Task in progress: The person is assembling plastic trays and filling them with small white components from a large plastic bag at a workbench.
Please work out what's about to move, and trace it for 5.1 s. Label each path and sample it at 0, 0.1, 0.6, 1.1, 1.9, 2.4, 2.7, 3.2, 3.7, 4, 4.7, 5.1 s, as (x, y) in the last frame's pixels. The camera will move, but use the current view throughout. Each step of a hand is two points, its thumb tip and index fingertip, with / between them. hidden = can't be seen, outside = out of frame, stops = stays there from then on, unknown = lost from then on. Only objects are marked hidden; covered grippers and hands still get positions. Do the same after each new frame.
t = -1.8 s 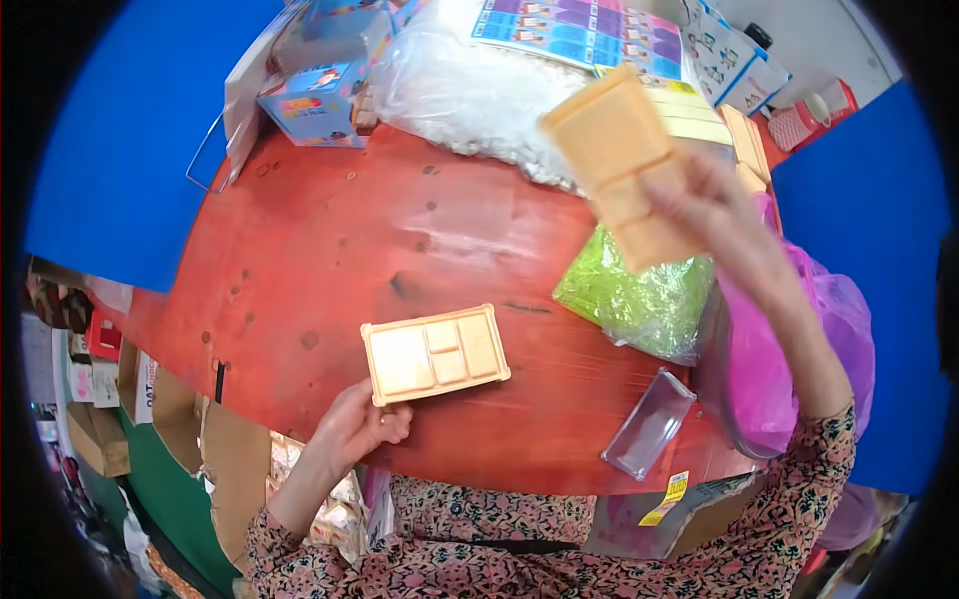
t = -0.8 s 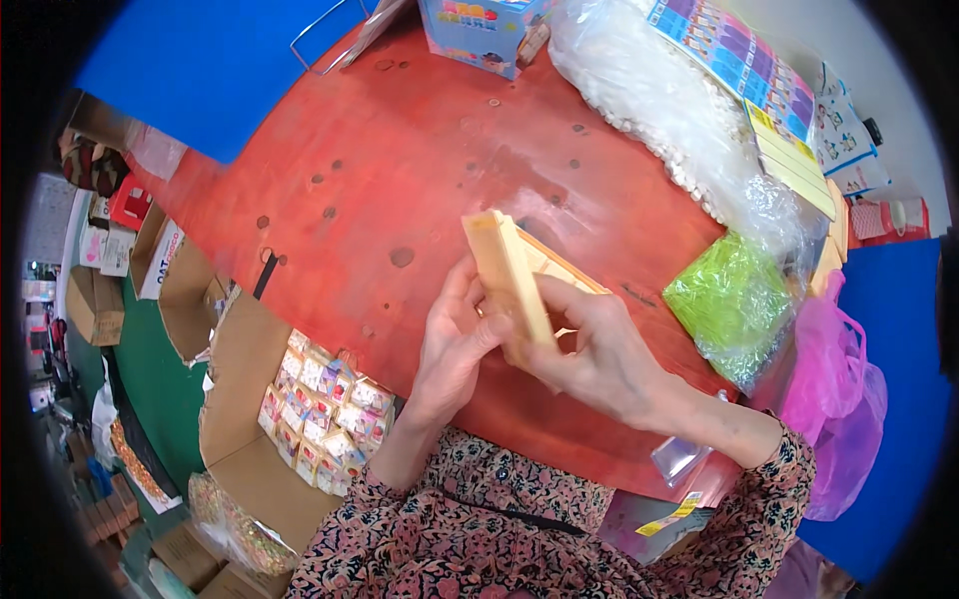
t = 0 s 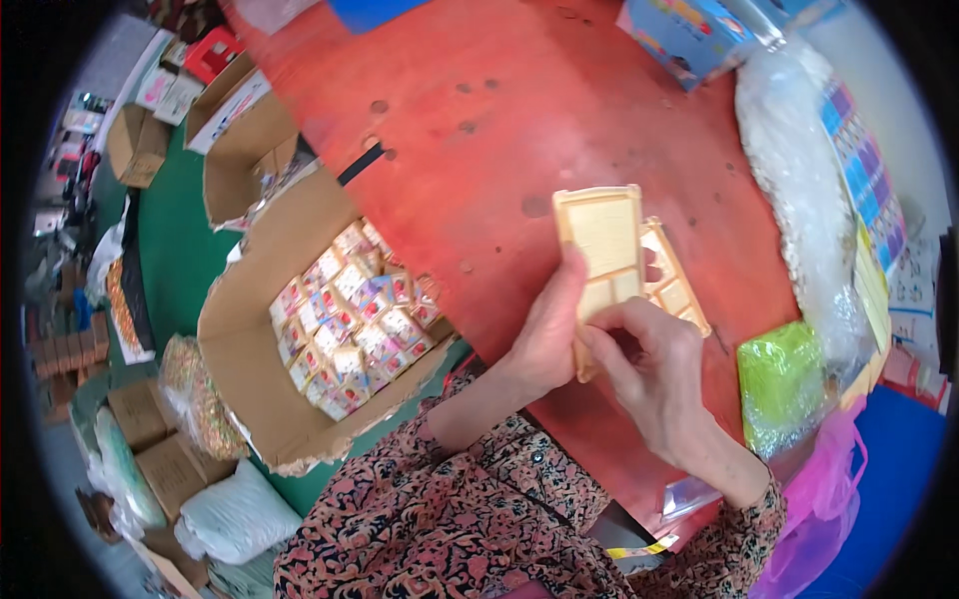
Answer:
beige plastic compartment tray: (602, 270) (597, 270) (595, 277) (615, 270) (615, 265) (649, 257) (665, 294) (632, 264) (637, 285) (650, 285) (622, 287) (622, 290)
left hand: (545, 240)/(641, 247) (530, 243)/(631, 247) (530, 247)/(621, 248) (592, 250)/(588, 205) (584, 307)/(602, 239) (629, 344)/(640, 263) (562, 240)/(641, 246) (583, 244)/(669, 252) (607, 272)/(638, 249) (614, 335)/(623, 304) (605, 334)/(615, 335) (599, 336)/(603, 337)
right hand: (594, 334)/(605, 328) (594, 335)/(592, 336) (593, 344)/(592, 348) (630, 323)/(629, 329) (622, 303)/(617, 307) (647, 310)/(650, 316) (718, 302)/(710, 303) (618, 335)/(634, 323) (635, 327)/(628, 335) (650, 321)/(639, 328) (635, 335)/(625, 343) (637, 339)/(625, 351)

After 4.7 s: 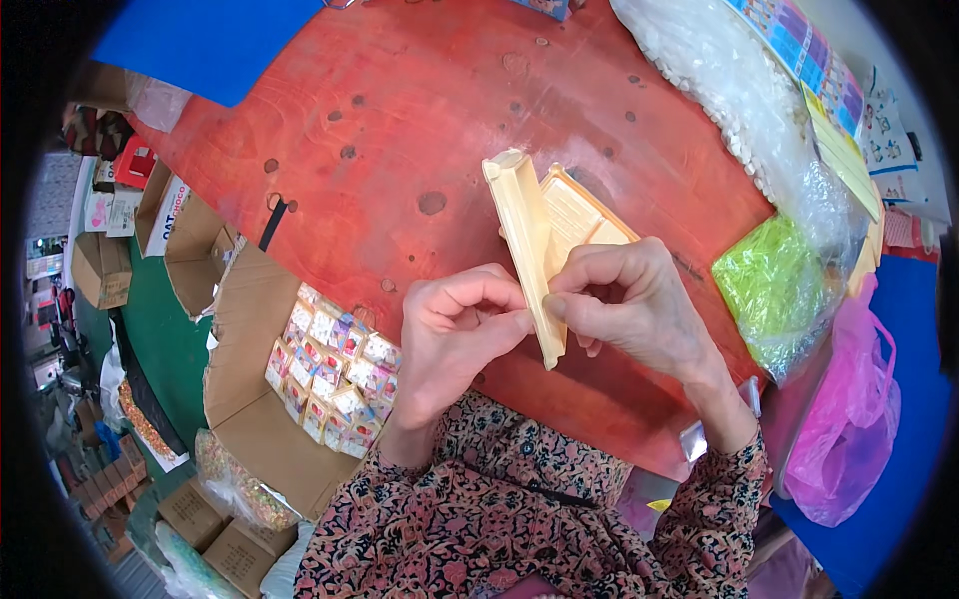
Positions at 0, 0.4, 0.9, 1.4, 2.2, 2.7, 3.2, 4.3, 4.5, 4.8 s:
beige plastic compartment tray: hidden hidden (468, 188) (506, 80) (520, 79) stops
beige plastic compartment tray: (527, 258) (530, 260) (620, 214) (621, 201) (626, 205) (633, 192) (624, 179) (601, 186) (606, 183) (614, 188)
left hand: (527, 313)/(537, 311) (524, 315)/(528, 316) (412, 246)/(420, 243) (464, 77)/(466, 89) (466, 72)/(467, 71) (634, 211)/(626, 210) (622, 191)/(615, 191) (604, 223)/(597, 221) (601, 216)/(591, 215) (618, 197)/(605, 191)
right hand: (559, 304)/(552, 315) (561, 308)/(552, 325) (650, 248)/(644, 261) (650, 220)/(649, 227) (661, 221)/(659, 224) (640, 225)/(635, 236) (637, 207)/(624, 214) (621, 225)/(613, 239) (615, 221)/(608, 235) (615, 230)/(614, 244)

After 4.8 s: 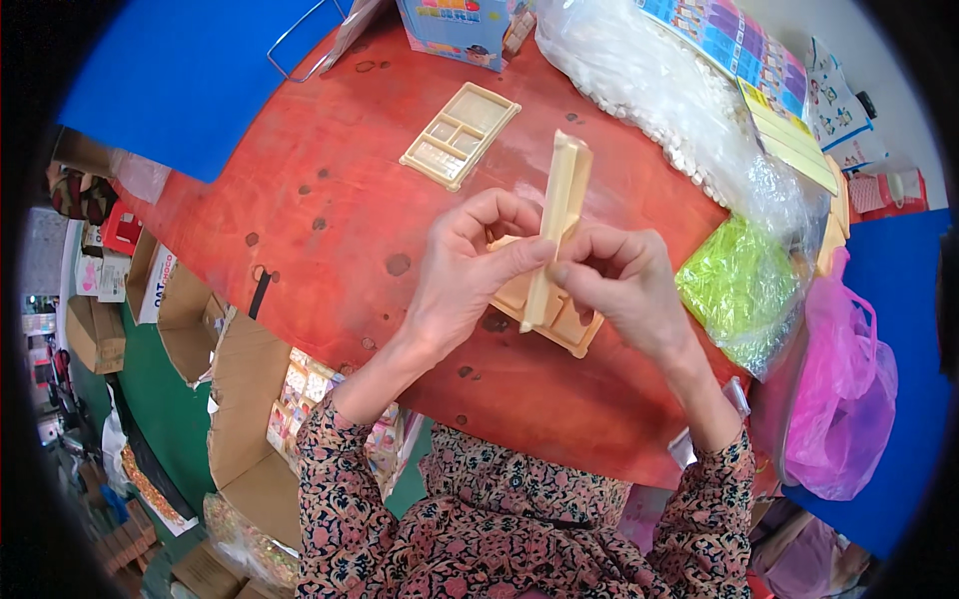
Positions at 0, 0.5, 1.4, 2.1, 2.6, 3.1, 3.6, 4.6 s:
stack of beige plastic trays: (554, 311) (554, 311) (526, 289) (612, 314) (593, 313) (541, 310) (529, 295) (504, 291)
beige plastic compartment tray: (556, 228) (557, 217) (498, 159) (556, 208) stops
left hand: (550, 240)/(540, 235) (540, 253)/(532, 254) (460, 130)/(468, 136) (523, 160)/(516, 155) (519, 279)/(557, 244) (526, 280)/(547, 258) (524, 301)/(500, 263) (482, 283)/(505, 258)
right hand: (555, 269)/(556, 282) (570, 230)/(564, 230) (547, 347)/(567, 247) (653, 363)/(585, 325) (661, 309)/(552, 316) (591, 372)/(596, 372) (564, 380)/(559, 379) (635, 301)/(629, 310)

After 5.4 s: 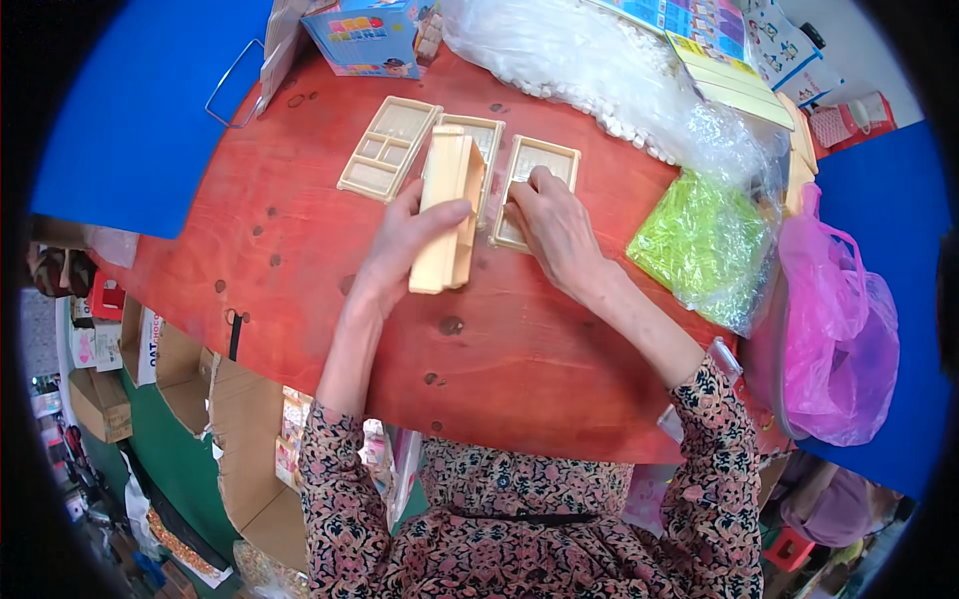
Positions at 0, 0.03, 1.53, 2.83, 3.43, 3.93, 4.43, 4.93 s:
stack of beige plastic trays: (448, 207) (443, 205) (440, 267) (421, 295) (426, 293) stops
beige plastic compartment tray: (536, 192) (533, 190) (513, 177) stops
beige plastic compartment tray: hidden hidden hidden (454, 283) (461, 284) (464, 284) (466, 279) (473, 273)
left hand: (467, 205)/(460, 190) (460, 199)/(455, 185) (460, 268)/(431, 214) (441, 298)/(391, 247) (455, 303)/(381, 243) (458, 301)/(381, 246) (465, 299)/(383, 245) (471, 298)/(387, 243)
right hand: (516, 208)/(523, 201) (513, 207)/(520, 200) (475, 293)/(476, 309) (462, 326)/(464, 305) (473, 317)/(465, 298) (486, 315)/(466, 291) (490, 316)/(471, 291) (489, 310)/(477, 274)

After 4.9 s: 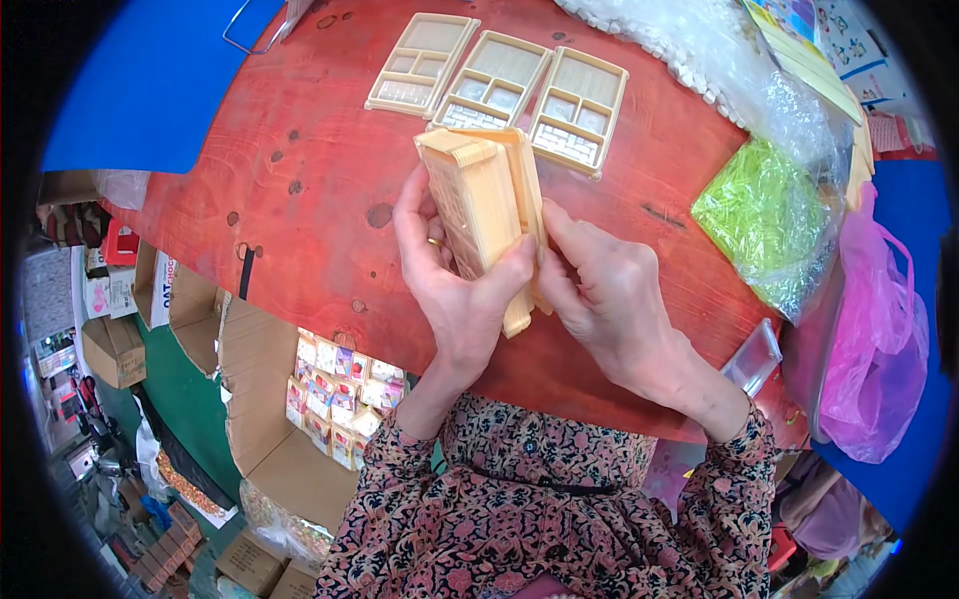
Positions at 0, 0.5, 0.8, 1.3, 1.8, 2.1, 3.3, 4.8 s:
stack of beige plastic trays: (475, 225) (448, 224) (391, 292) (441, 301) (395, 218) (395, 218) (395, 218) (334, 246)
beige plastic compartment tray: (529, 210) (511, 216) (492, 206) (494, 191) (481, 241) (485, 227) (649, 133) (656, 133)
left hand: (524, 239)/(426, 168) (494, 244)/(396, 177) (394, 345)/(406, 224) (463, 378)/(432, 249) (329, 250)/(311, 226) (471, 274)/(467, 264) (390, 250)/(401, 229) (331, 270)/(284, 236)
right hand: (543, 254)/(534, 211) (546, 257)/(528, 179) (531, 258)/(511, 196) (505, 273)/(511, 187) (512, 279)/(508, 208) (513, 284)/(515, 210) (645, 147)/(651, 132) (445, 269)/(470, 275)

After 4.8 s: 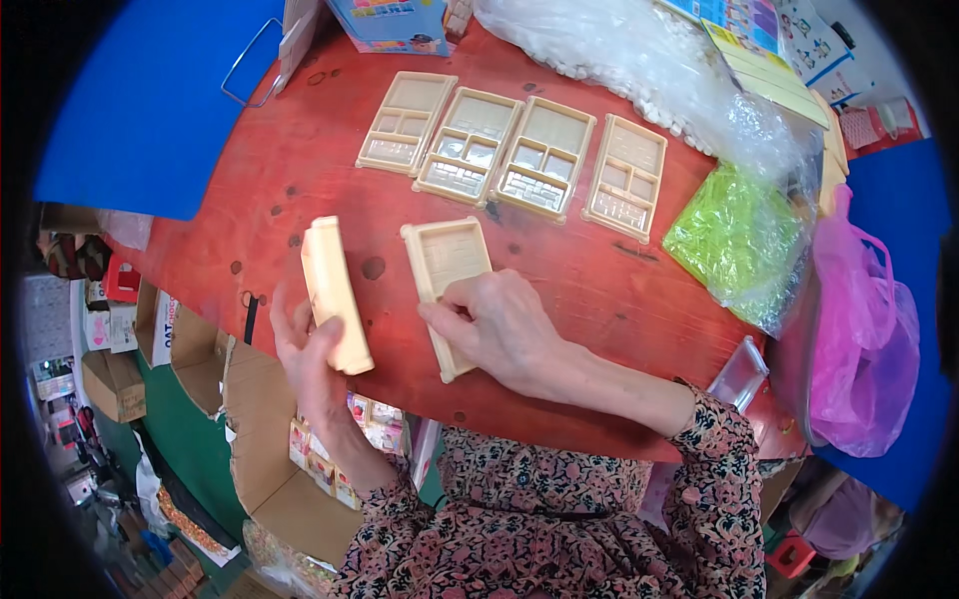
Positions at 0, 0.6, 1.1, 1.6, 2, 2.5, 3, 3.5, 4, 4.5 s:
stack of beige plastic trays: (336, 295) (278, 346) (287, 338) (301, 295) (294, 311) (349, 308) (382, 319) (423, 329) (428, 316) (458, 325)
beige plastic compartment tray: (406, 121) (406, 121) (406, 121) (363, 127) (349, 129) stops
beige plastic compartment tray: (469, 144) (469, 144) (469, 144) (424, 130) (395, 151) stops
beige plastic compartment tray: (544, 157) (544, 157) (544, 157) (489, 147) (464, 157) stops
beige plastic compartment tray: (626, 177) (626, 177) (626, 177) (626, 177) (626, 177) (556, 170) (540, 185) (547, 174) stops
beige plastic compartment tray: (454, 292) (365, 272) (331, 247) stops
left hand: (333, 317)/(289, 285) (243, 379)/(275, 315) (256, 372)/(285, 313) (271, 322)/(297, 278) (257, 339)/(287, 290) (307, 337)/(341, 279) (353, 349)/(381, 291) (395, 361)/(428, 304) (423, 351)/(427, 281) (439, 325)/(424, 284)
right hand: (436, 315)/(460, 319) (362, 301)/(360, 269) (390, 188)/(386, 130) (367, 188)/(373, 130) (549, 189)/(578, 130) (497, 219)/(540, 161) (515, 239)/(528, 207) (527, 229)/(531, 227) (493, 267)/(501, 257) (499, 295)/(498, 289)

